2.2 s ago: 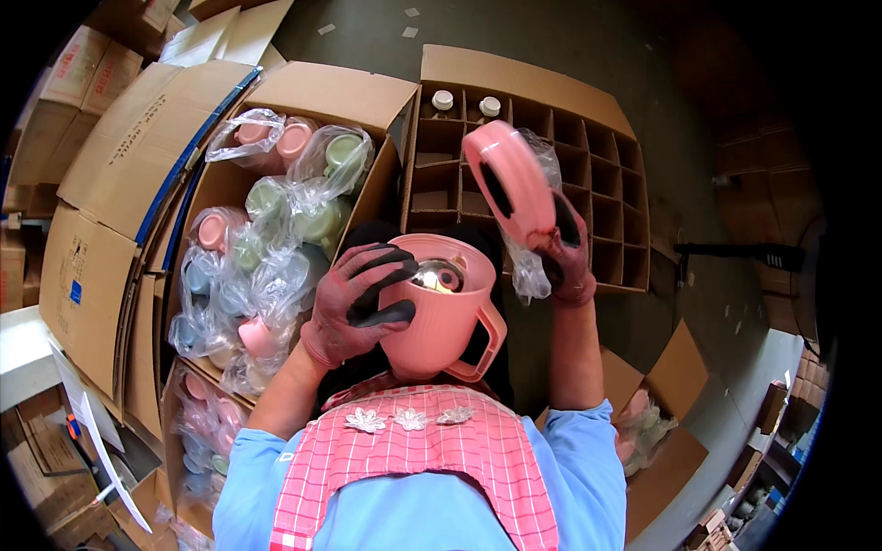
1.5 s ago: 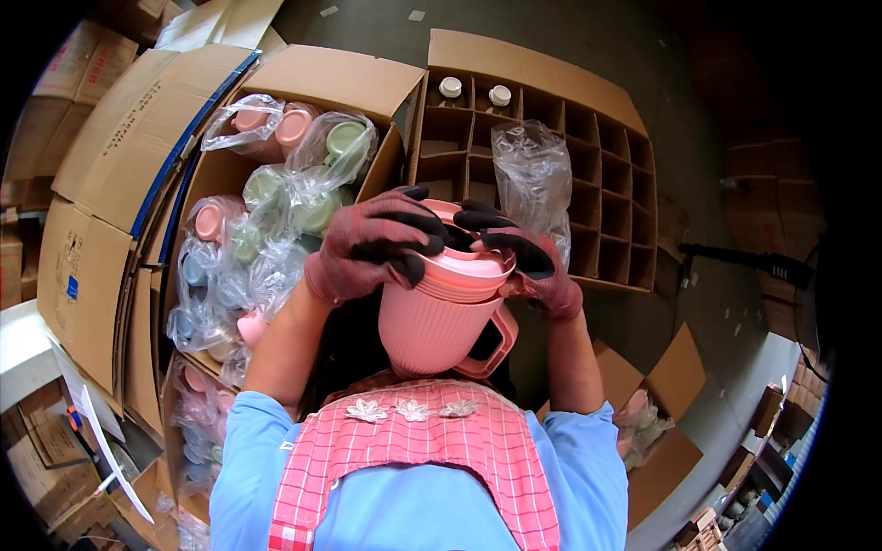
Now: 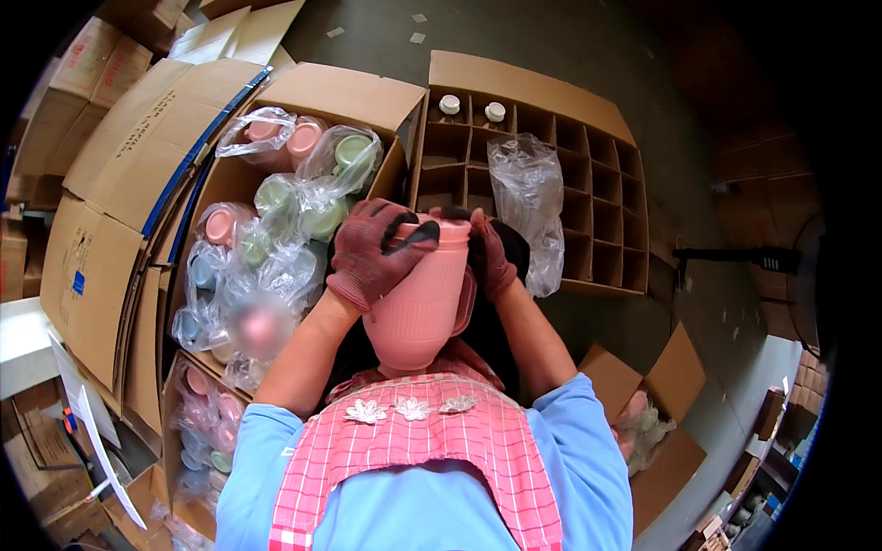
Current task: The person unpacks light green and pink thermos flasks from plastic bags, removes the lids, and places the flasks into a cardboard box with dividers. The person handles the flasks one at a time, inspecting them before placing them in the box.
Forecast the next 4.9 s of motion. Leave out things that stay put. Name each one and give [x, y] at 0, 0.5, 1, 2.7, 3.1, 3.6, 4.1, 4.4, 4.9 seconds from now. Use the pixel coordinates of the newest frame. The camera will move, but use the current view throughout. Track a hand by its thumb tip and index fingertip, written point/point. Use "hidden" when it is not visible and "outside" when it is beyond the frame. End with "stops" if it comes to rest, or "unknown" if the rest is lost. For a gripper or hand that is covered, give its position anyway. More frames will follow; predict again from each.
pink thermos flask: [418, 296] [424, 289] [433, 300] [431, 297] [437, 291] [439, 285] [440, 279] [438, 267] [442, 277]
pink ring-shaped base cap: [434, 226] [436, 229] [453, 240] [450, 247] [456, 241] [459, 242] [460, 234] [453, 227] [469, 235]
left hand: [423, 240]/[408, 218] [384, 225]/[409, 207] [457, 271]/[452, 239] [415, 213]/[439, 223] [419, 261]/[434, 229] [418, 275]/[434, 237] [429, 233]/[438, 214] [411, 204]/[388, 155] [461, 201]/[443, 127]
right hand: [478, 206]/[437, 212] [502, 218]/[484, 214] [465, 219]/[436, 209] [479, 243]/[479, 248] [498, 228]/[488, 239] [592, 143]/[576, 158] [541, 233]/[512, 191] [553, 271]/[523, 197] [556, 219]/[534, 179]

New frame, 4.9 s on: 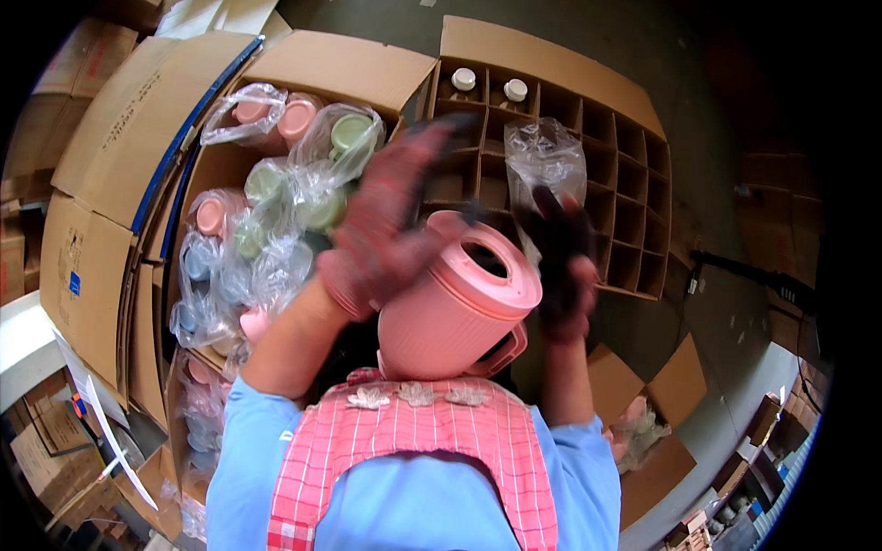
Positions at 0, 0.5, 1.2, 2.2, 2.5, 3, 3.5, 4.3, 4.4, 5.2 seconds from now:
pink thermos flask: [448, 309] [443, 319] [471, 356] [487, 340] [439, 322] [434, 322] [441, 334] [442, 317] [443, 319] [472, 329]
pink ring-shaped base cap: [482, 262] [484, 268] [530, 323] [591, 351] [531, 328] [538, 330] [543, 353] [555, 342] [555, 344] hidden
left hand: [476, 238]/[461, 136] [473, 240]/[471, 166] [473, 391]/[485, 285] [400, 370]/[369, 300] [331, 296]/[358, 268] [313, 288]/[339, 267] [325, 305]/[343, 271] [332, 297]/[337, 256] [336, 292]/[342, 259] [367, 386]/[327, 321]
right hand: [584, 262]/[565, 200] [543, 320]/[514, 238] [523, 351]/[541, 333] [594, 350]/[574, 336] [537, 365]/[544, 355] [528, 335]/[533, 316] [529, 344]/[539, 316] [540, 339]/[547, 316] [538, 349]/[545, 329] [577, 314]/[573, 269]

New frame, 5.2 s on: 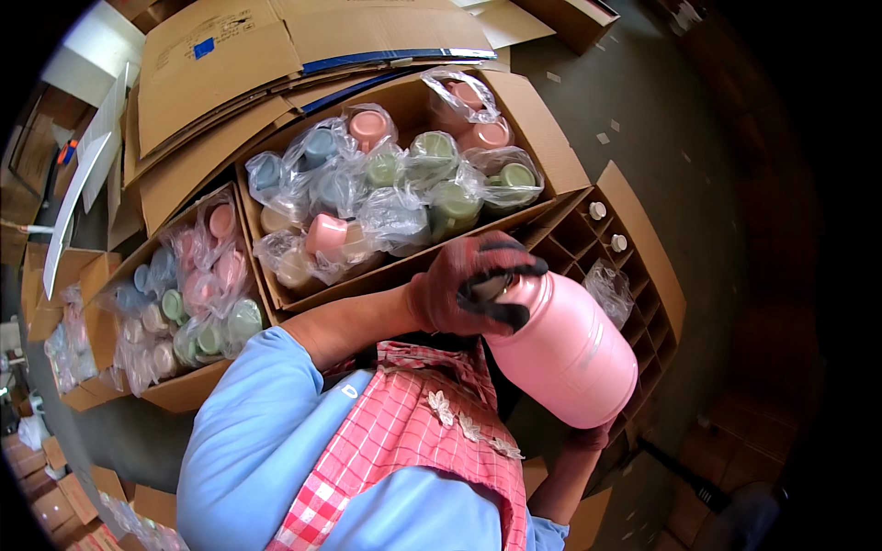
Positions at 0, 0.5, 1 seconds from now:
pink thermos flask: [562, 347] [521, 345] [516, 347]
left hand: [516, 328]/[534, 266] [368, 226]/[355, 197] [316, 229]/[312, 199]
right hand: [604, 387]/[608, 362] [584, 374]/[584, 353] [596, 375]/[586, 352]

